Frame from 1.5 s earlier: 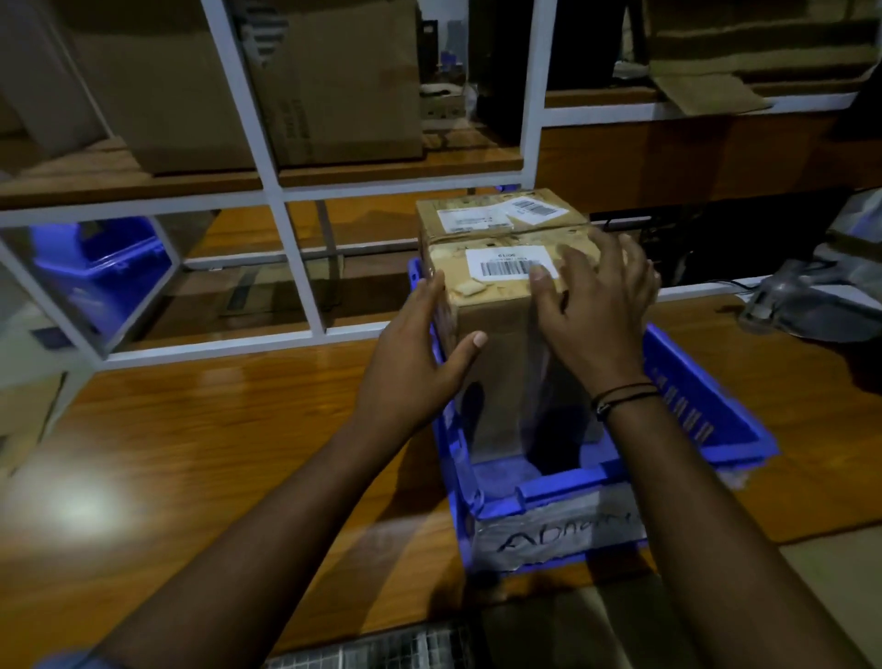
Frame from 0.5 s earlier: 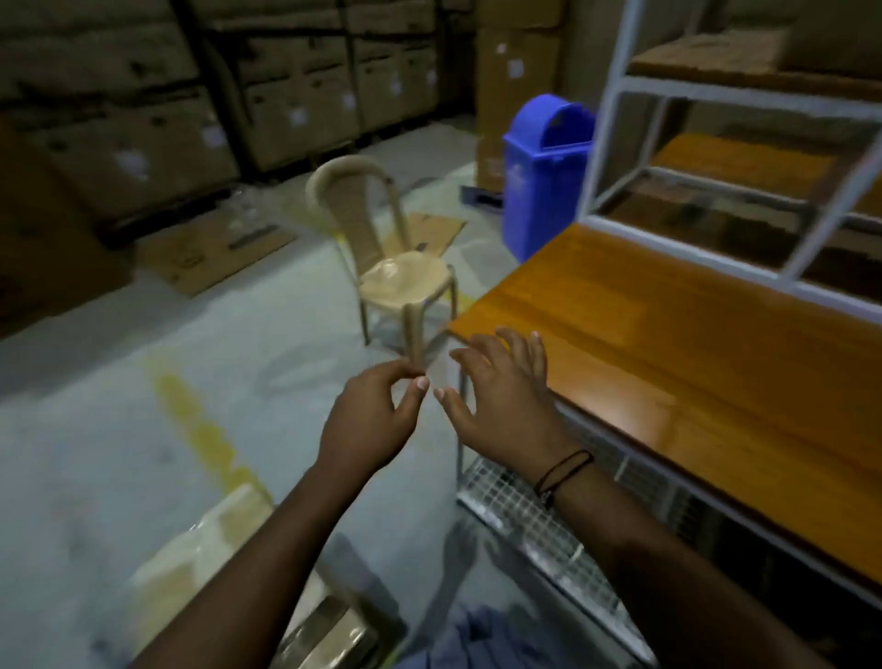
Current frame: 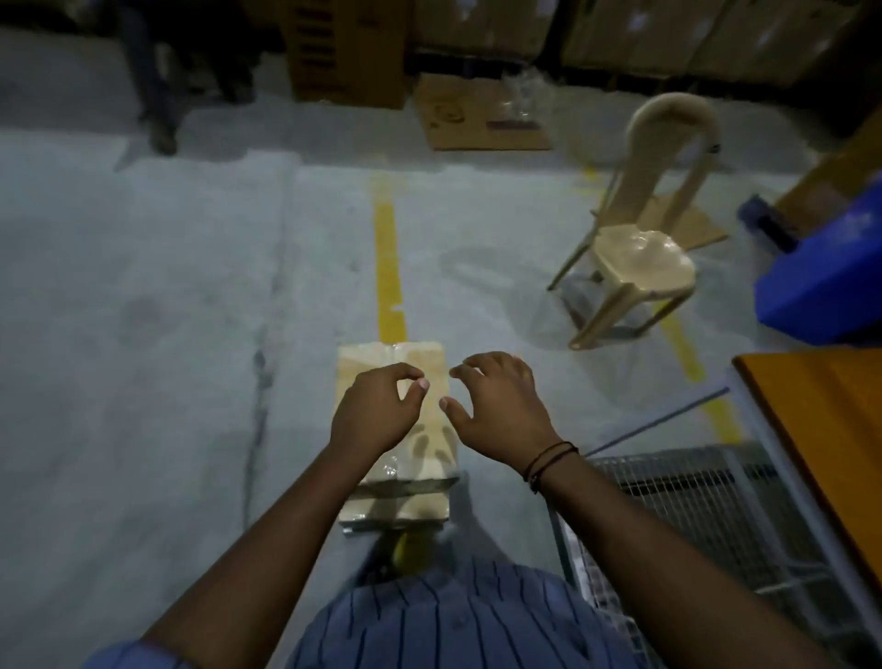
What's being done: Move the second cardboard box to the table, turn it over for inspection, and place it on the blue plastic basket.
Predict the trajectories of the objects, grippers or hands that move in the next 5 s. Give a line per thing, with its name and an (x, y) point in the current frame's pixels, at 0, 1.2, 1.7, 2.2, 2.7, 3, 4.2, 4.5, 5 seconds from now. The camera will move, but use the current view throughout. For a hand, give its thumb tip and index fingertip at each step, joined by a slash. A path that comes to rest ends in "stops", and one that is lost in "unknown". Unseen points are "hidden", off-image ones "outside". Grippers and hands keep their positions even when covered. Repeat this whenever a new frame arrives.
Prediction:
taped cardboard box: (397, 414) (415, 372) (577, 262) outside outside outside outside outside outside
left hand: (420, 379)/(421, 376) (420, 384)/(372, 344) (558, 287)/(538, 223) outside outside outside outside outside outside
right hand: (441, 400)/(452, 378) (436, 374)/(461, 343) (606, 275)/(656, 235) outside outside outside outside outside outside

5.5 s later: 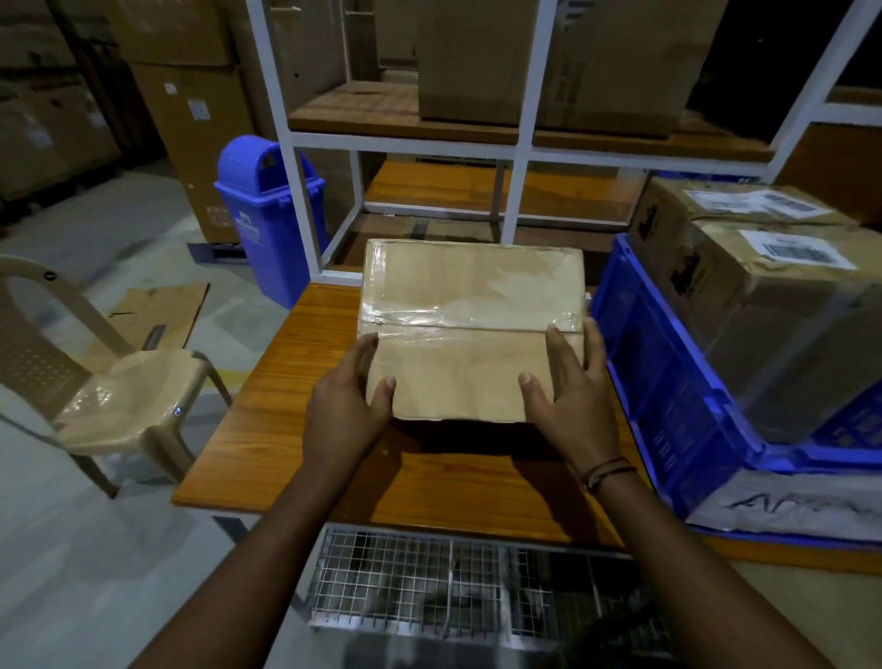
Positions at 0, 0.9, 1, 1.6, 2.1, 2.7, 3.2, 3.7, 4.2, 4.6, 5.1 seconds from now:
taped cardboard box: (471, 331) (474, 329) (474, 334) (472, 352) (499, 364) (487, 344) (498, 320) (484, 380) (489, 388) (472, 380) (471, 366)
left hand: (392, 378)/(374, 333) (398, 337)/(366, 287) (398, 338)/(370, 286) (405, 391)/(361, 387) (386, 315)/(423, 332) (384, 334)/(397, 300) (378, 278)/(393, 285) (368, 359)/(391, 334) (391, 329)/(397, 320) (423, 344)/(412, 315) (434, 331)/(417, 298)
right hand: (528, 374)/(550, 330) (535, 327)/(557, 291) (544, 321)/(565, 290) (557, 293)/(579, 280) (606, 280)/(594, 334) (615, 325)/(580, 318) (611, 298)/(583, 296) (549, 376)/(536, 296) (427, 450)/(446, 356) (446, 365)/(457, 336) (453, 338)/(476, 308)

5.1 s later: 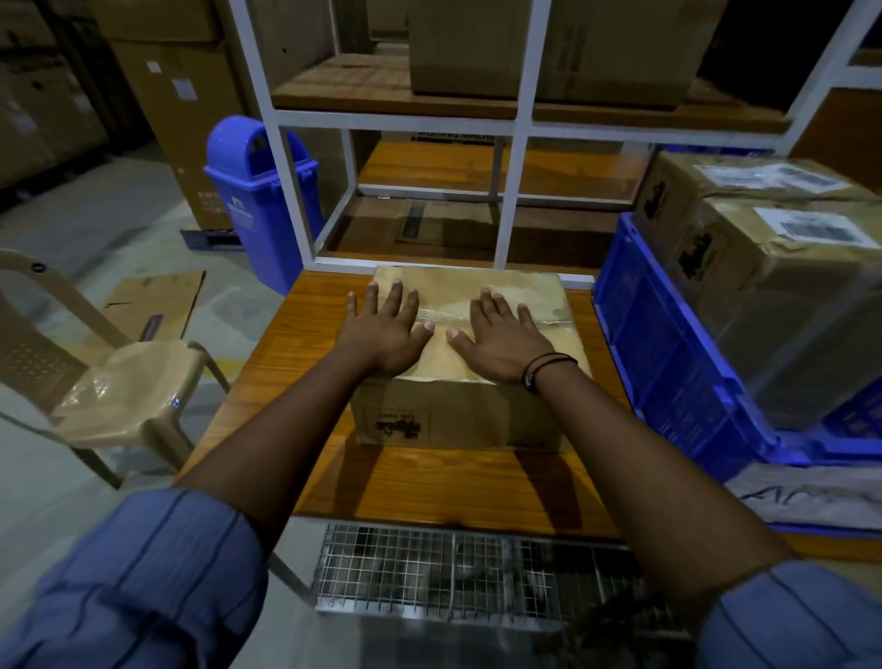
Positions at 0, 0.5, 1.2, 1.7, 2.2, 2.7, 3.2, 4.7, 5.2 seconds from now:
taped cardboard box: (470, 356) (471, 354) (472, 355) (470, 355) (468, 355) (466, 354) (465, 365) (473, 316) (477, 315)
left hand: (431, 320)/(413, 286) (431, 319)/(412, 284) (432, 320)/(412, 284) (432, 320)/(412, 285) (432, 319)/(413, 285) (431, 322)/(404, 289) (418, 325)/(390, 301) (421, 256)/(380, 210) (416, 262)/(372, 213)
right hand: (451, 328)/(475, 295) (455, 327)/(482, 293) (458, 330)/(475, 295) (464, 326)/(494, 293) (481, 320)/(523, 293) (509, 318)/(549, 296) (518, 340)/(548, 311) (479, 278)/(515, 229) (519, 283)/(569, 244)

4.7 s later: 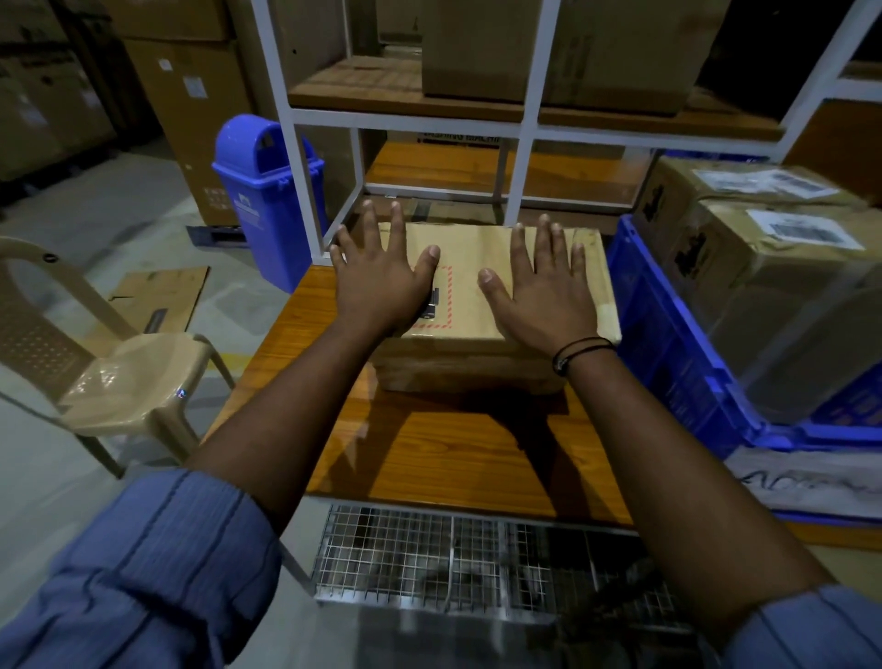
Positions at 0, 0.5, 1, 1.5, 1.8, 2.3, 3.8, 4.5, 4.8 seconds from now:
taped cardboard box: (480, 306) (483, 305) (474, 331) (468, 365) (472, 365) (470, 366) (473, 321) (467, 323) (474, 323)
left hand: (432, 248)/(393, 204) (427, 253)/(387, 207) (419, 273)/(382, 217) (421, 320)/(399, 291) (418, 322)/(400, 288) (419, 323)/(400, 290) (444, 268)/(404, 221) (439, 260)/(402, 218) (436, 262)/(400, 219)
right hand: (486, 270)/(521, 225) (524, 275)/(571, 240) (530, 284)/(580, 240) (496, 328)/(524, 304) (447, 338)/(465, 306) (451, 339)/(481, 304) (457, 287)/(499, 239) (522, 269)/(545, 238) (598, 259)/(574, 275)

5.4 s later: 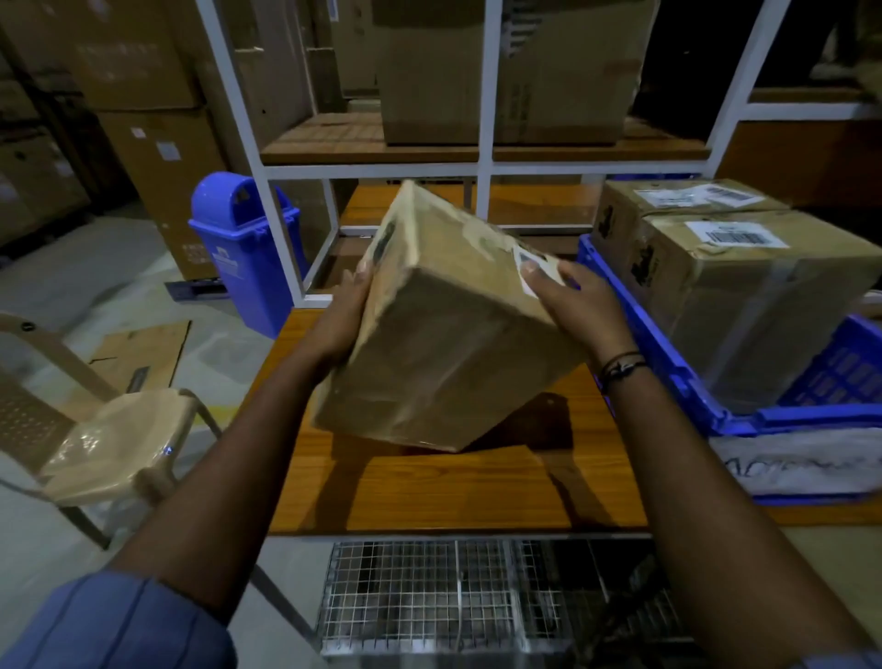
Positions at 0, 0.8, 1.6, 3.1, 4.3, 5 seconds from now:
taped cardboard box: (448, 320) (443, 356) (420, 353) (444, 370) (404, 339) (444, 356)
left hand: (372, 256)/(371, 274) (410, 275)/(403, 252) (375, 263)/(372, 241) (418, 319)/(401, 288) (348, 281)/(352, 282) (417, 274)/(414, 257)
right hand: (525, 260)/(545, 268) (413, 282)/(423, 264) (494, 337)/(476, 360) (433, 322)/(448, 305) (508, 303)/(505, 318) (440, 279)/(451, 275)

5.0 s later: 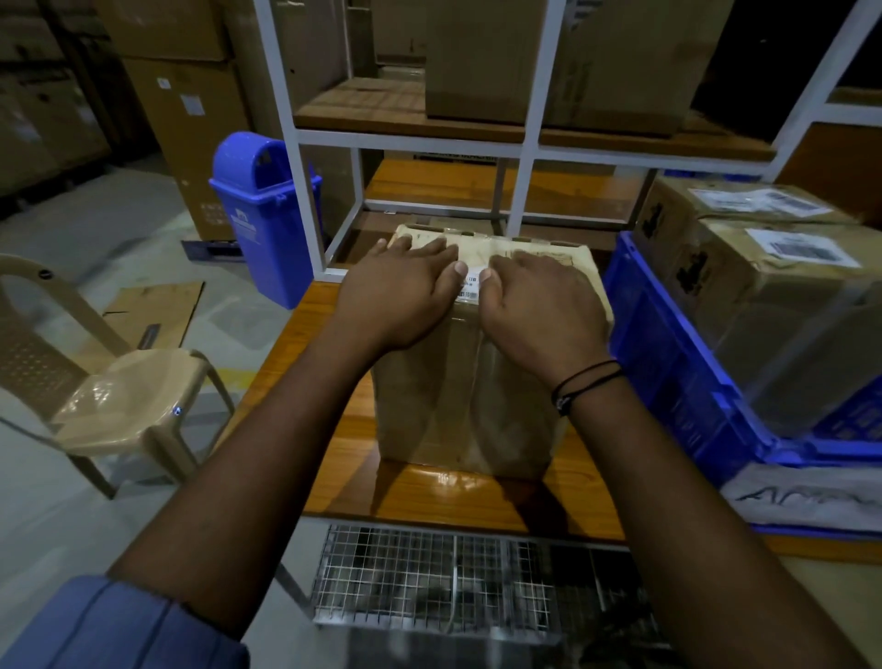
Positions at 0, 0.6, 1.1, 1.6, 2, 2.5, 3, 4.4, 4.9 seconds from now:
taped cardboard box: (480, 352) (473, 338) (442, 287) (487, 370) (517, 357) (538, 322) (539, 302) (548, 309) (548, 309)
left hand: (460, 262)/(456, 242) (470, 289)/(455, 231) (374, 222)/(355, 255) (463, 372)/(415, 314) (502, 380)/(462, 311) (534, 332)/(489, 280) (540, 308)/(495, 264) (458, 403)/(430, 367) (288, 561)/(264, 525)
right hand: (487, 270)/(495, 265) (584, 231)/(575, 221) (518, 321)/(540, 324) (525, 360)/(554, 340) (534, 353)/(564, 325) (558, 313)/(582, 295) (563, 290)/(582, 274) (488, 387)/(499, 346) (328, 554)/(323, 499)

